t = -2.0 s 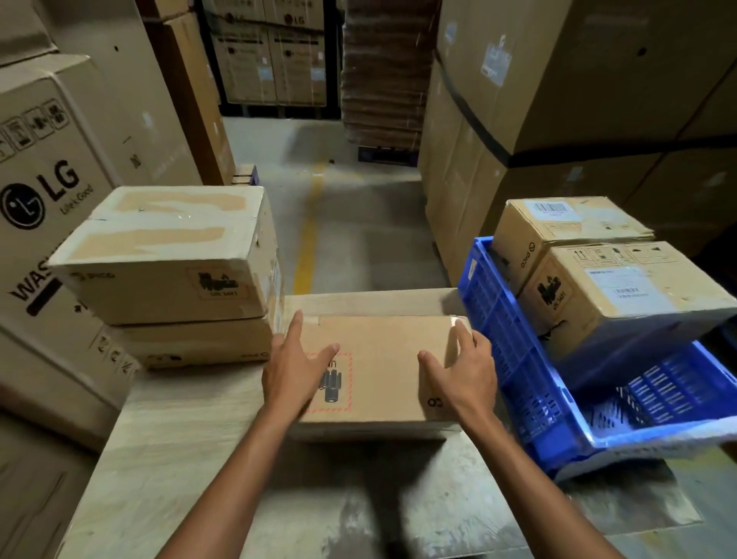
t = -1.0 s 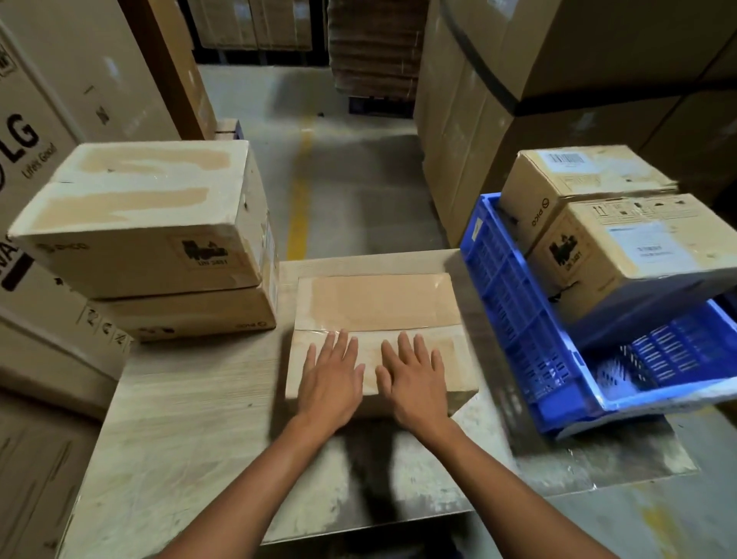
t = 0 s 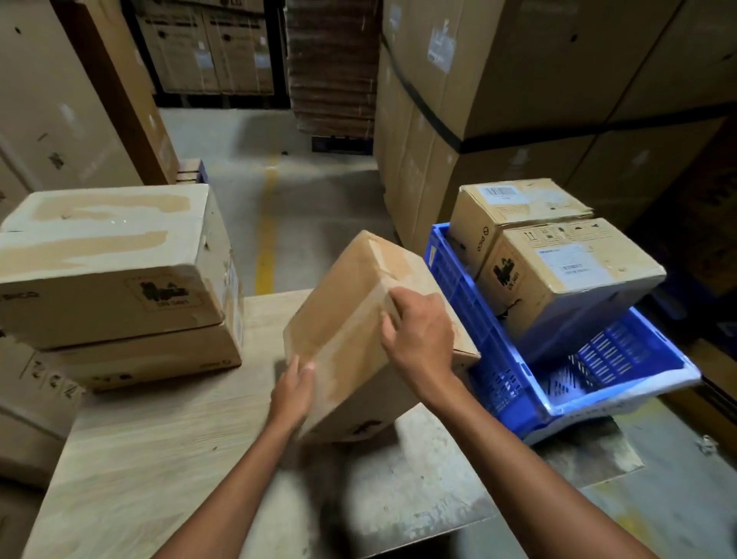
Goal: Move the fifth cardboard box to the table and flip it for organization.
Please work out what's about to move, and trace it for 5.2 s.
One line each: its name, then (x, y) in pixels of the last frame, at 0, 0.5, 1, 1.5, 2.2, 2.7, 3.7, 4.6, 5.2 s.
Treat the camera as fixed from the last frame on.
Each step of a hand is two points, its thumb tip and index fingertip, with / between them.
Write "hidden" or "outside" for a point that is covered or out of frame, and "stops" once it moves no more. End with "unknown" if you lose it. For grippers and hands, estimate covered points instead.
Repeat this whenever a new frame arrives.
taped PICO cardboard box: (368, 340) (323, 351) (327, 351) (330, 349) (334, 352) (339, 353) (342, 371) (347, 384) (333, 369)
left hand: (310, 364)/(300, 358) (275, 322)/(276, 310) (323, 367)/(322, 354) (331, 371)/(334, 354) (333, 329)/(326, 301) (330, 294)/(320, 268) (257, 325)/(298, 337) (302, 322)/(327, 339) (268, 343)/(283, 339)
right hand: (387, 313)/(390, 301) (349, 325)/(364, 314) (358, 363)/(354, 345) (355, 365)/(352, 349) (341, 327)/(343, 328) (336, 291)/(345, 293) (415, 316)/(385, 339) (400, 320)/(367, 347) (394, 339)/(360, 356)

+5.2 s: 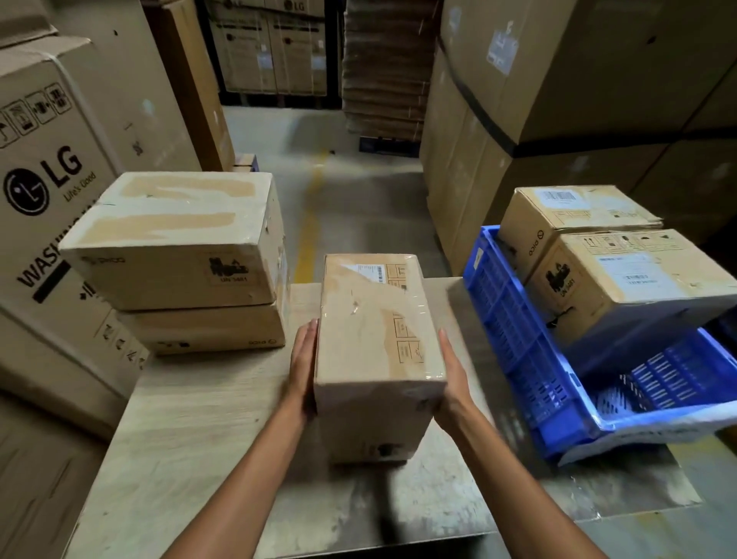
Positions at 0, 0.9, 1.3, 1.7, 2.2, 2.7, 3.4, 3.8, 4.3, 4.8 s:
taped PICO cardboard box: (378, 355) (370, 359) (374, 364) (374, 364) (370, 368) (415, 374) (306, 409) (224, 399) (208, 388) (220, 385)
left hand: (318, 324)/(333, 322) (364, 340)/(370, 325) (361, 305)/(366, 303) (362, 300)/(364, 290) (336, 317)/(333, 293) (429, 374)/(418, 338) (259, 415)/(247, 388) (158, 400)/(155, 374) (140, 382)/(141, 356) (201, 336)/(213, 289)
right hand: (441, 332)/(406, 345) (374, 343)/(370, 334) (376, 314)/(372, 318) (375, 299)/(374, 303) (362, 331)/(377, 323) (489, 338)/(473, 354) (349, 409)/(375, 371) (240, 402)/(280, 363) (204, 391)/(236, 359) (227, 334)/(268, 297)

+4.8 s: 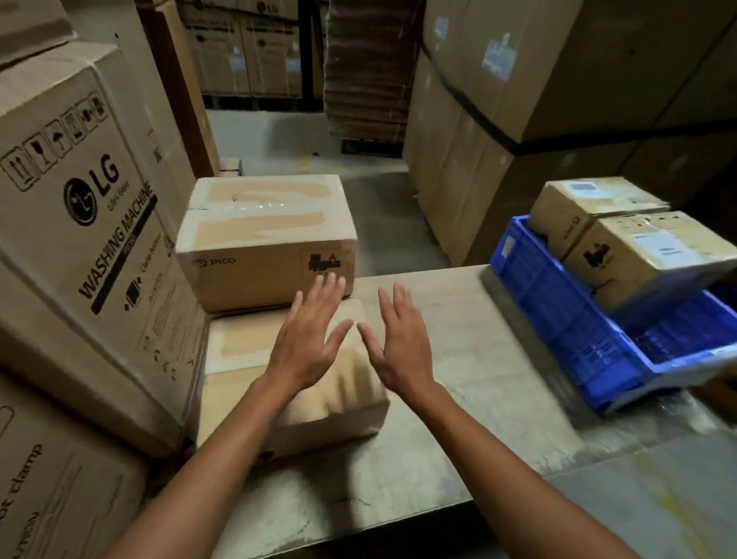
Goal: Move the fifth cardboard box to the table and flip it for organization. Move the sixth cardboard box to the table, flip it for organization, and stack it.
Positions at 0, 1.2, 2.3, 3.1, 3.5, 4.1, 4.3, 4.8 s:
taped PICO cardboard box: hidden outside outside (726, 513) (513, 404) (477, 369) (472, 366) (470, 363)
left hand: (348, 319)/(338, 280) outside outside (669, 398)/(621, 400) (445, 354)/(416, 334) (449, 405)/(443, 398) (483, 400)/(461, 379) (474, 397)/(466, 388)
right hand: (357, 318)/(379, 284) outside outside outside (605, 393)/(625, 357) (556, 409)/(551, 382) (527, 398)/(513, 377) (519, 392)/(509, 383)

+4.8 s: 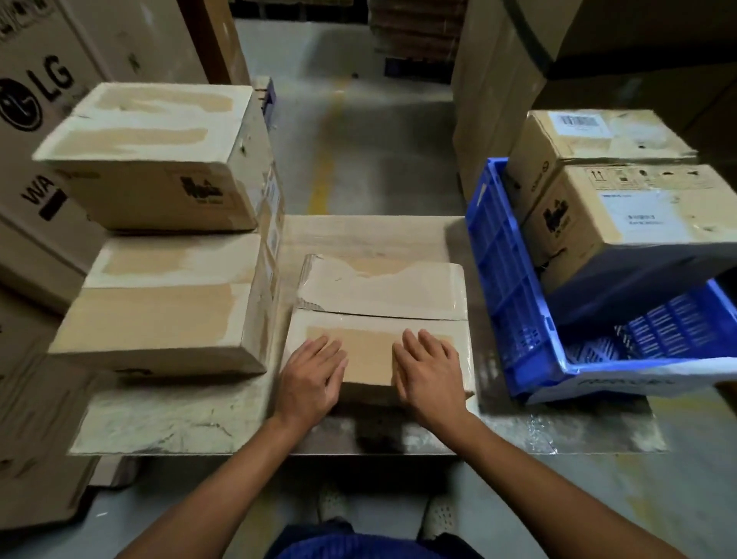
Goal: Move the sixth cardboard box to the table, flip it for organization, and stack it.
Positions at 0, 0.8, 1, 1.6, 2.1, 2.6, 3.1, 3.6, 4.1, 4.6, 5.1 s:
taped PICO cardboard box: (380, 325) (387, 332) (387, 331) (377, 325) (379, 330) (383, 329) (381, 321) (374, 293) (377, 299) stops
left hand: (341, 361)/(344, 349) (326, 309)/(327, 301) (343, 286)/(346, 266) (396, 304)/(404, 280) (402, 333)/(411, 307) (358, 324)/(335, 288) (318, 276)/(312, 279) (281, 254)/(294, 265) (313, 309)/(314, 288) (321, 272)/(328, 246) (366, 275)/(380, 244)
right hand: (397, 367)/(401, 355) (328, 334)/(341, 311) (338, 307)/(354, 277) (394, 314)/(410, 284) (406, 347)/(420, 320) (371, 339)/(398, 306) (439, 292)/(473, 277) (462, 280)/(454, 302) (332, 312)/(337, 293) (321, 275)/(332, 251) (371, 278)/(385, 249)

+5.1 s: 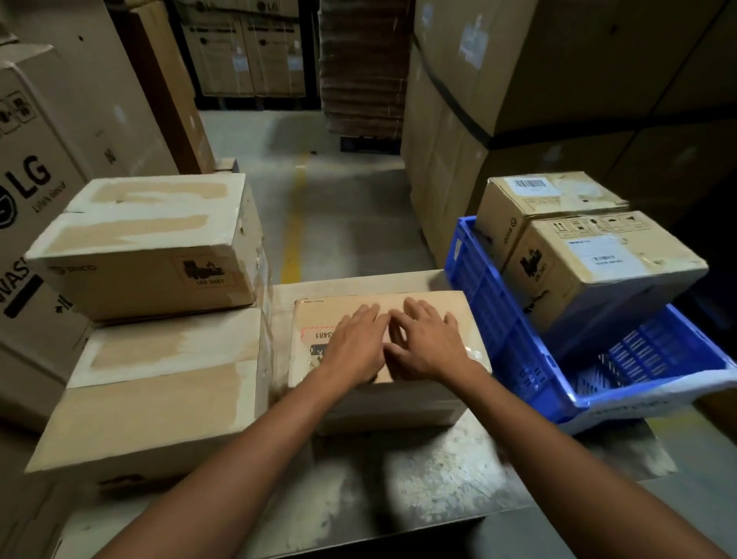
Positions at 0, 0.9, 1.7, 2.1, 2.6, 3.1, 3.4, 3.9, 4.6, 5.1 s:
left hand: (378, 337)/(386, 305) (405, 357)/(405, 344) (411, 330)/(403, 303) (327, 316)/(306, 303) (311, 296)/(308, 293) (324, 404)/(317, 400) (349, 405)/(337, 388) (354, 372)/(348, 341) (370, 339)/(357, 320) (409, 353)/(408, 327)
right hand: (383, 339)/(390, 309) (414, 353)/(413, 357) (415, 332)/(422, 303) (420, 336)/(460, 302) (465, 316)/(497, 288) (456, 394)/(464, 388) (369, 403)/(370, 387) (359, 379)/(357, 354) (371, 352)/(376, 329) (410, 352)/(423, 322)

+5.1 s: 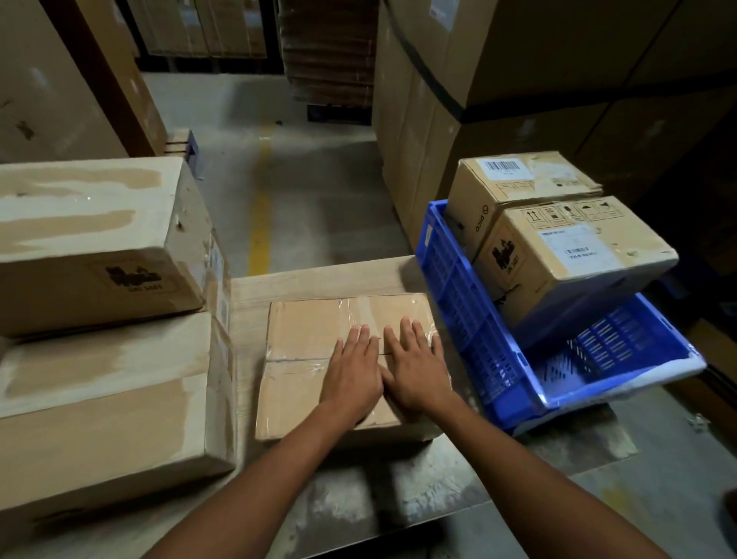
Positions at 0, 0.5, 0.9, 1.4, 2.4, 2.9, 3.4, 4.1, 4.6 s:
taped PICO cardboard box: (351, 369) (355, 371) (355, 375) (349, 358) (357, 366) (356, 365) (352, 363) (351, 367) (357, 337)
left hand: (376, 357)/(374, 327) (375, 398)/(375, 366) (307, 360)/(281, 332) (259, 316)/(251, 322) (289, 389)/(293, 379) (308, 353)/(305, 324) (382, 344)/(377, 313) (327, 350)/(304, 321) (306, 346)/(270, 325)
right hand: (376, 356)/(390, 321) (379, 381)/(386, 355) (405, 370)/(439, 339) (400, 350)/(443, 320) (311, 393)/(310, 384) (311, 357)/(308, 340) (382, 334)/(388, 305) (390, 354)/(418, 326) (424, 292)/(441, 269)

